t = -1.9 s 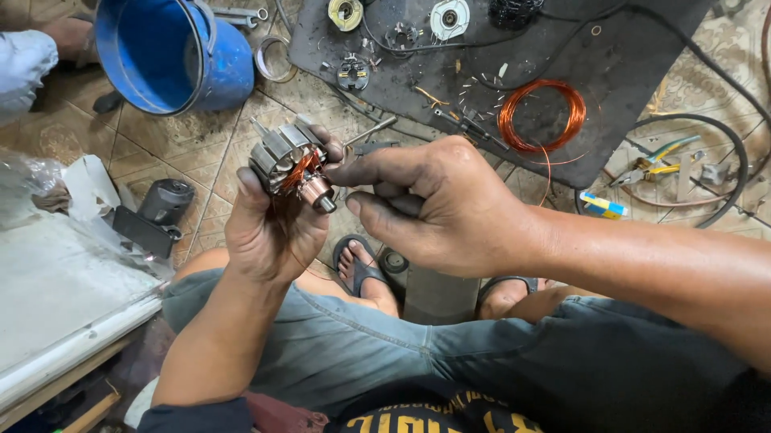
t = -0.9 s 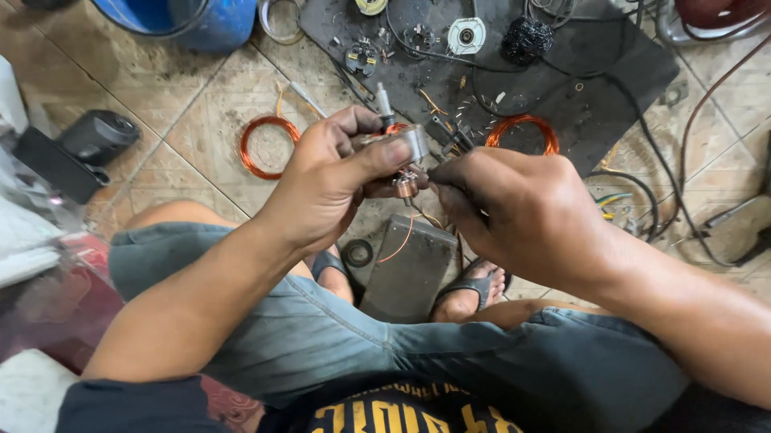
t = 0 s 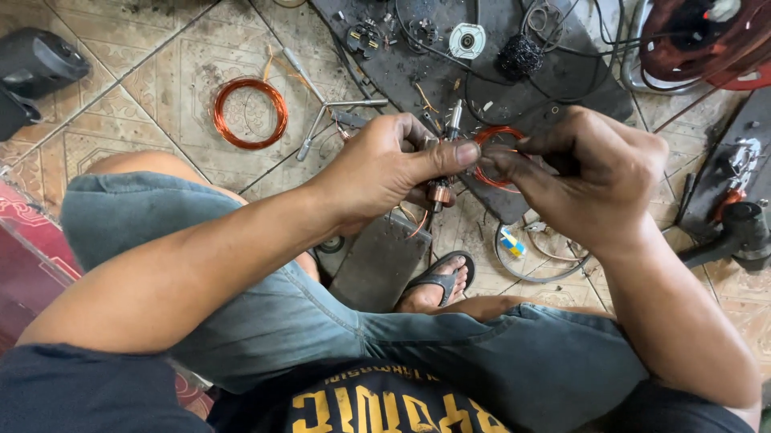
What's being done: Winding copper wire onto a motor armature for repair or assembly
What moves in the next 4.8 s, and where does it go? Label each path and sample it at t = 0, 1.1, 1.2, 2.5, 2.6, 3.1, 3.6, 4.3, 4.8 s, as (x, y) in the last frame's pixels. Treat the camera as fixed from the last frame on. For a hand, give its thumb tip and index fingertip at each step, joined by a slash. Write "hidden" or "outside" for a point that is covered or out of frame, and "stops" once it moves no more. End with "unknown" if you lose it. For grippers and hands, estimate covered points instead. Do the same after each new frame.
motor armature with copper windings: (446, 159) (480, 232) (479, 235) (471, 223) (470, 207) (444, 106) (445, 117) (447, 151) (467, 165)
thin copper wire strand: (492, 153) (506, 205) (508, 202) hidden hidden hidden hidden (470, 166) (500, 158)
left hand: (467, 155)/(439, 162) (444, 271)/(508, 193) (435, 272)/(508, 197) (444, 259)/(503, 191) (457, 250)/(492, 164) (420, 99)/(437, 101) (421, 111)/(442, 108) (464, 142)/(436, 146) (483, 171)/(456, 164)
right hand: (500, 152)/(541, 159) (512, 208)/(546, 193) (515, 209)/(541, 198) (494, 190)/(488, 175) (490, 187)/(485, 170) (475, 161)/(464, 150) (490, 181)/(468, 163) (494, 172)/(517, 178) (509, 152)/(562, 150)

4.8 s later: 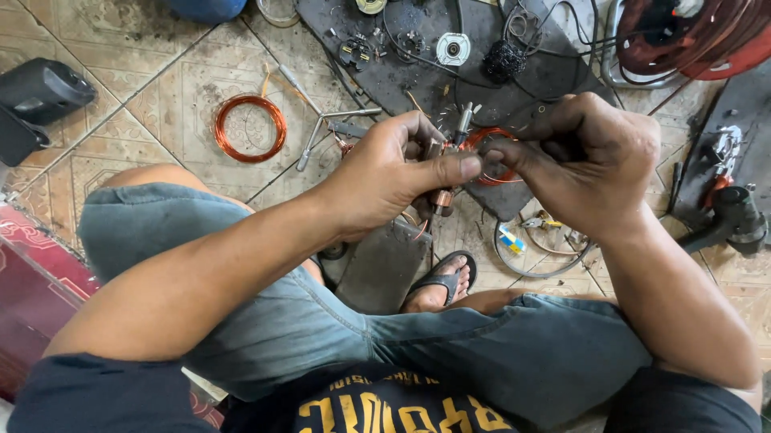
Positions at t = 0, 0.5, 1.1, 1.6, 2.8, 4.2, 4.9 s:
motor armature with copper windings: (453, 162) (475, 192) (477, 237) (478, 248) (480, 244) (445, 138) (451, 140)
thin copper wire strand: (484, 155) (508, 177) hidden hidden hidden hidden hidden
left hand: (470, 168)/(443, 163) (465, 246)/(491, 157) (432, 263)/(505, 207) (448, 274)/(503, 221) (467, 288)/(499, 220) (456, 189)/(441, 96) (464, 145)/(443, 125)
right hand: (492, 148)/(541, 144) (502, 190)/(548, 180) (506, 221)/(549, 204) (505, 206)/(517, 196) (488, 191)/(491, 185) (505, 185)/(499, 168) (505, 158)/(539, 194)

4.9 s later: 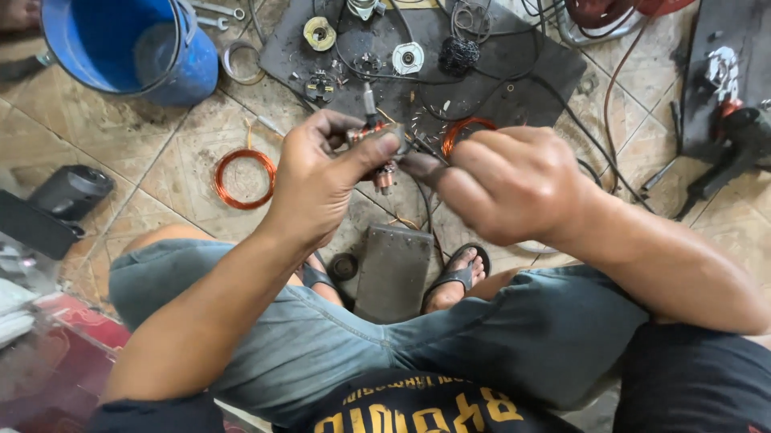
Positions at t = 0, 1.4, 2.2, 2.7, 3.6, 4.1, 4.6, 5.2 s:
motor armature with copper windings: (377, 144) (420, 229) (398, 205) (372, 139) (392, 161) (404, 174) (418, 220) (407, 199)
thin copper wire strand: hidden (446, 197) (424, 172) (409, 156) hidden hidden (446, 189) hidden
left hand: (385, 146)/(369, 133) (397, 264)/(432, 191) (388, 262)/(406, 167) (355, 164)/(368, 119) (403, 169)/(383, 158) (416, 214)/(404, 150) (405, 258)/(425, 182) (399, 253)/(412, 159)
right hand: (421, 149)/(460, 175) (452, 209)/(473, 196) (441, 178)/(437, 172) (433, 174)/(415, 156) (431, 164)/(470, 171) (439, 166)/(462, 161) (455, 196)/(474, 183) (454, 170)/(449, 168)

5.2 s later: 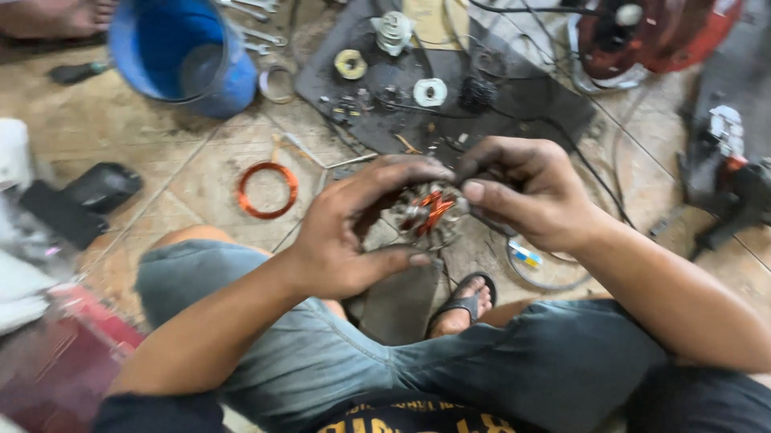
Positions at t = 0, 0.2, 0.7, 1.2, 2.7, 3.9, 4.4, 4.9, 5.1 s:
motor armature with copper windings: (430, 213) (423, 198) (415, 172) (410, 165) (399, 161) (421, 184) (414, 189) (413, 206) (404, 210)
thin copper wire strand: hidden hidden hidden hidden (421, 176) hidden hidden (468, 201) (459, 200)
left hand: (419, 264)/(437, 177) (415, 250)/(422, 159) (414, 210)/(410, 145) (422, 204)/(411, 134) (405, 156)/(399, 113) (418, 220)/(434, 151) (413, 212)/(441, 175) (413, 227)/(449, 195) (409, 226)/(433, 200)
right hand: (471, 191)/(466, 189) (467, 189)/(460, 180) (444, 204)/(443, 178) (443, 196)/(435, 170) (448, 174)/(474, 188) (456, 185)/(456, 171) (456, 196)/(472, 188) (472, 197)/(488, 202) (465, 202)/(466, 194)

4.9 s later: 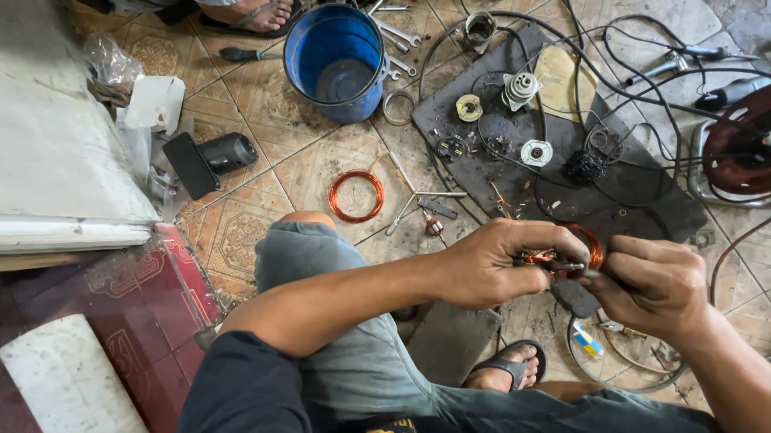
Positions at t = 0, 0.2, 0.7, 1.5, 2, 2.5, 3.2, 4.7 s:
motor armature with copper windings: (540, 260) (526, 260) (516, 252) (489, 290) (494, 277) (495, 278) (495, 277) (499, 272)
thin copper wire strand: (583, 273) (568, 270) (571, 257) (544, 266) (530, 271) (532, 271) (531, 270) (535, 261)
left hand: (532, 279)/(581, 261) (526, 277)/(558, 260) (523, 270)/(539, 268) (488, 301)/(485, 287) (488, 287)/(487, 274) (486, 286)/(487, 271) (485, 284)/(483, 272) (491, 281)/(494, 268)
right hand: (588, 271)/(604, 281) (573, 274)/(578, 266) (607, 256)/(629, 268) (568, 266)/(556, 264) (564, 262)/(554, 261) (561, 262)/(552, 259) (559, 262)/(554, 259) (563, 254)/(554, 257)

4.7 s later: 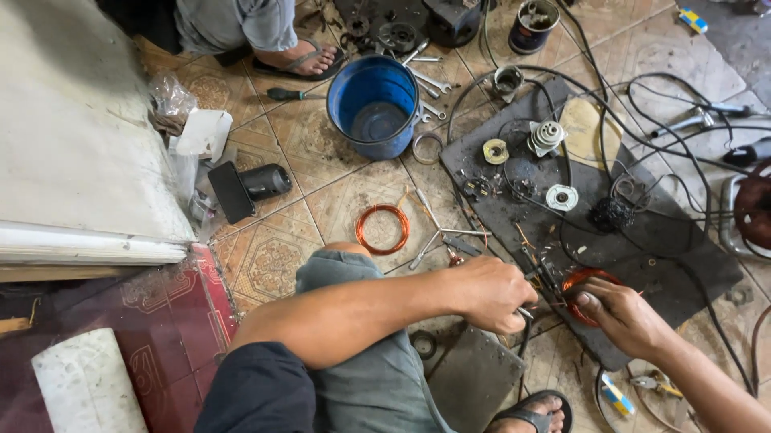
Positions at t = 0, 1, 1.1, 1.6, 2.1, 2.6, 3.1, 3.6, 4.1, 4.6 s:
motor armature with copper windings: (518, 309) (525, 299) (527, 300) (529, 265) (542, 296) (541, 309) (544, 310) (530, 237) (532, 235) (536, 243)
thin copper wire strand: (554, 304) hidden hidden hidden hidden hidden (572, 298) (570, 286) (567, 274) (565, 263)
left hand: (510, 318)/(512, 306) (520, 307)/(519, 293) (522, 305)/(522, 282) (527, 283)/(545, 262) (555, 331)/(577, 291) (558, 341)/(592, 300) (574, 332)/(584, 307) (544, 225)/(542, 220) (526, 226)/(534, 213) (554, 242)/(547, 220)
right hand: (582, 299)/(574, 301) (574, 301)/(563, 294) (567, 307)/(557, 289) (554, 292)/(560, 293) (558, 308)/(609, 324) (580, 313)/(603, 329) (578, 308)/(571, 317) (554, 273)/(542, 247) (555, 272)/(547, 260) (568, 282)/(576, 292)

